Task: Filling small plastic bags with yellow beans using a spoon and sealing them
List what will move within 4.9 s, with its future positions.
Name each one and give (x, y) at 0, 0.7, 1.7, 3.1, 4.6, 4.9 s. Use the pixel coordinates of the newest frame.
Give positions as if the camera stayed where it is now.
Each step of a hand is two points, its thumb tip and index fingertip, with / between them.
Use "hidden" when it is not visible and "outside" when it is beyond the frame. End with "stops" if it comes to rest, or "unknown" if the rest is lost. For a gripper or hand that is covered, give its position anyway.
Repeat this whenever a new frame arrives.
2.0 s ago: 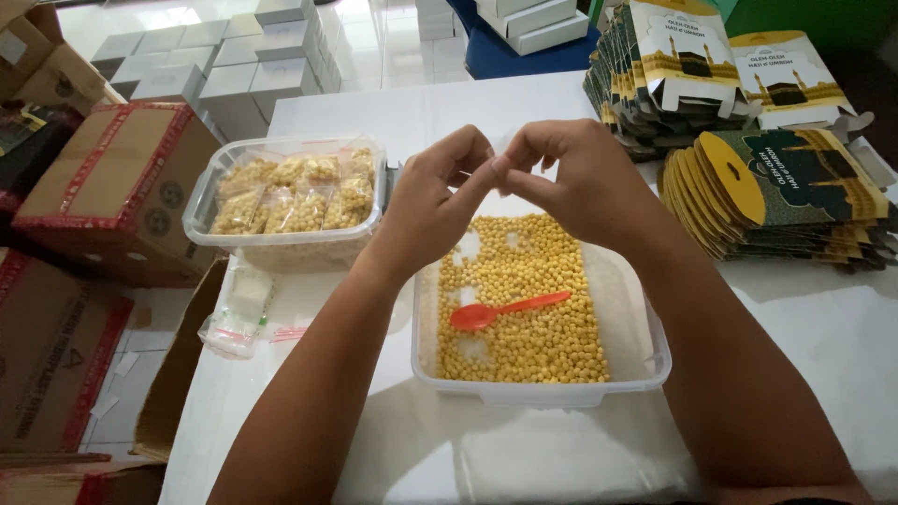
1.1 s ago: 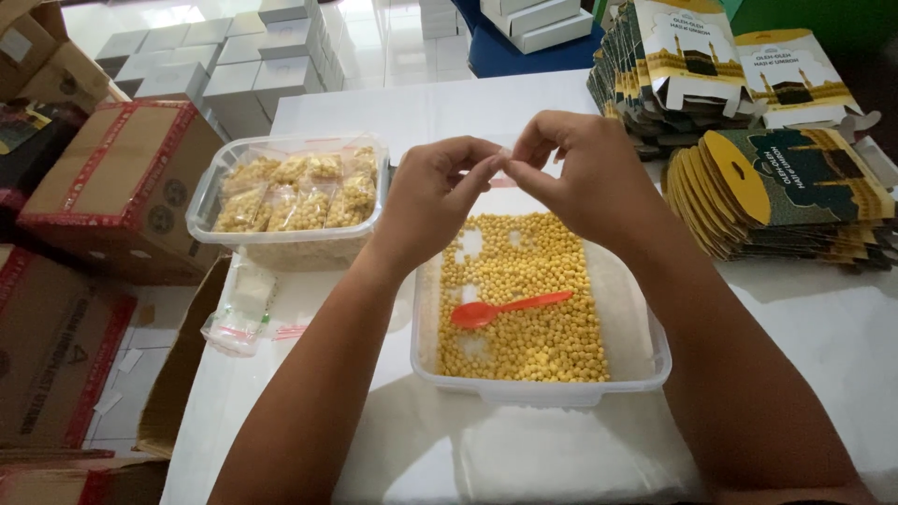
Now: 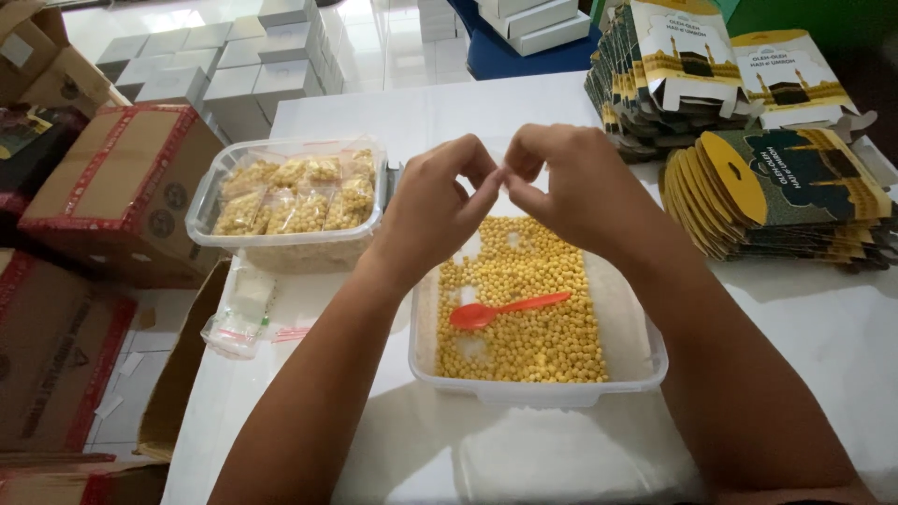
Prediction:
small clear zip bag: (502, 171) (505, 162) (503, 178) (454, 177) (437, 180) (438, 167)
orange plastic spoon: (501, 309) (501, 309) (501, 309) (543, 253) (542, 220) (528, 264)
left hand: (501, 175)/(492, 183) (526, 198)/(515, 149) (500, 203)/(517, 153) (479, 179)/(471, 180) (462, 178)/(451, 170) (462, 171)/(454, 150)
right hand: (506, 175)/(513, 179) (509, 165)/(521, 177) (510, 161)/(524, 189) (570, 275)/(594, 282) (561, 232)/(573, 239) (545, 267)/(576, 264)

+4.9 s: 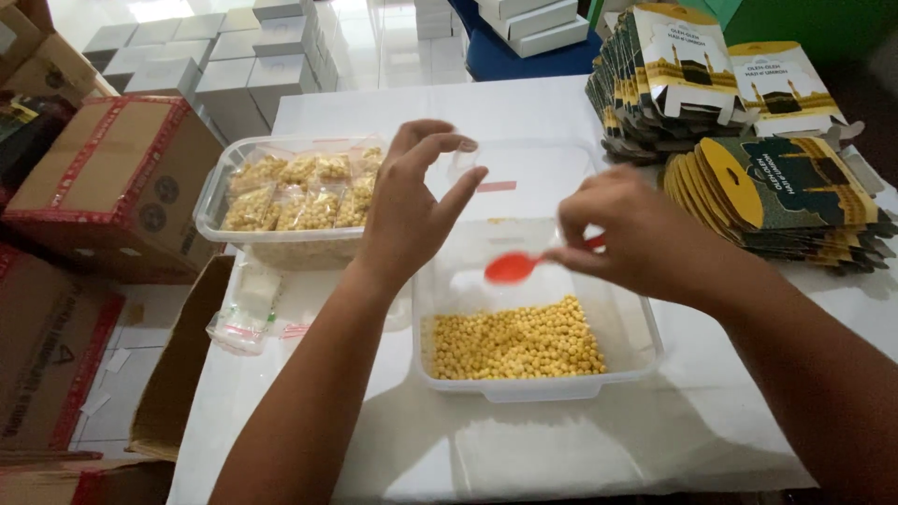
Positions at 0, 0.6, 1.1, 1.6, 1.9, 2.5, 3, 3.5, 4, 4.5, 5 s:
small clear zip bag: (457, 161) (488, 212) (489, 229) (494, 235) (491, 239) (493, 235) (494, 208) (491, 208) (484, 240) (492, 241) (491, 235)
orange plastic spoon: (542, 258) (500, 317) (523, 296) (581, 220) (568, 212) (568, 213) (539, 276) (515, 312) (579, 245) (575, 217) (580, 196)
left hand: (481, 165)/(473, 145) (508, 241)/(509, 199) (504, 252)/(505, 223) (508, 260)/(509, 226) (511, 267)/(501, 234) (511, 261)/(486, 246) (510, 223)/(501, 205) (513, 223)/(510, 194) (510, 263)/(509, 233) (514, 267)/(506, 229) (515, 258)/(505, 225)
right hand: (558, 261)/(588, 259) (514, 305)/(531, 318) (540, 280)/(531, 289) (603, 210)/(605, 222) (592, 203)/(595, 212) (592, 206)/(619, 223) (547, 251)/(554, 278) (524, 300)/(535, 310) (599, 238)/(616, 253) (599, 211)/(607, 217) (622, 201)/(649, 224)

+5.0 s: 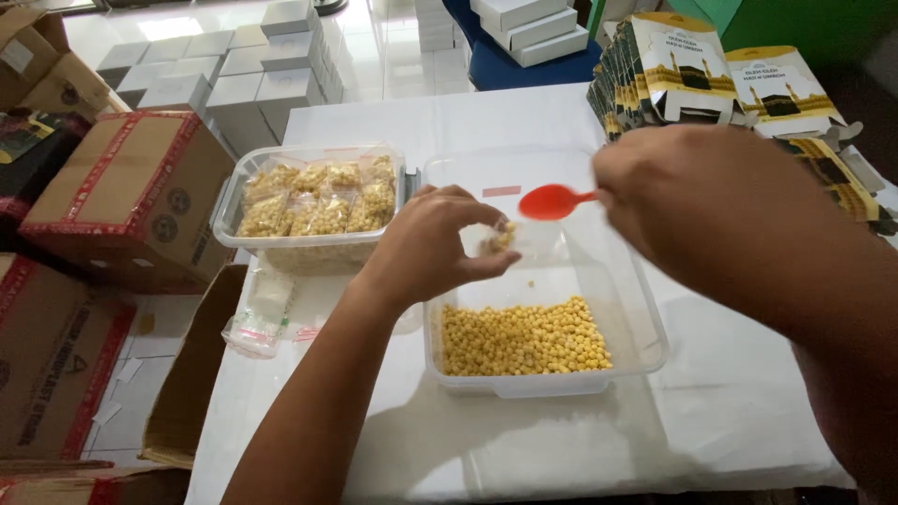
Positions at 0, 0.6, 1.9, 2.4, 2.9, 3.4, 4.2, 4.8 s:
small clear zip bag: (497, 238) (494, 209) (493, 245) (490, 229) (477, 221) (503, 219) (512, 219) (500, 221)
orange plastic spoon: (581, 198) (531, 335) (574, 213) (564, 287) (527, 336) stops
left hand: (520, 260)/(510, 229) (512, 221)/(510, 203) (517, 262)/(502, 242) (524, 247)/(486, 236) (516, 256)/(491, 204) (498, 201)/(493, 191) (492, 203)/(488, 199) (484, 206)/(480, 210)
right hand: (621, 202)/(648, 223) (534, 316)/(539, 331) (597, 210)/(594, 221) (587, 292)/(580, 294) (513, 257)/(514, 246) (522, 199)/(530, 204) (516, 195)/(526, 198) (520, 204)/(528, 208)

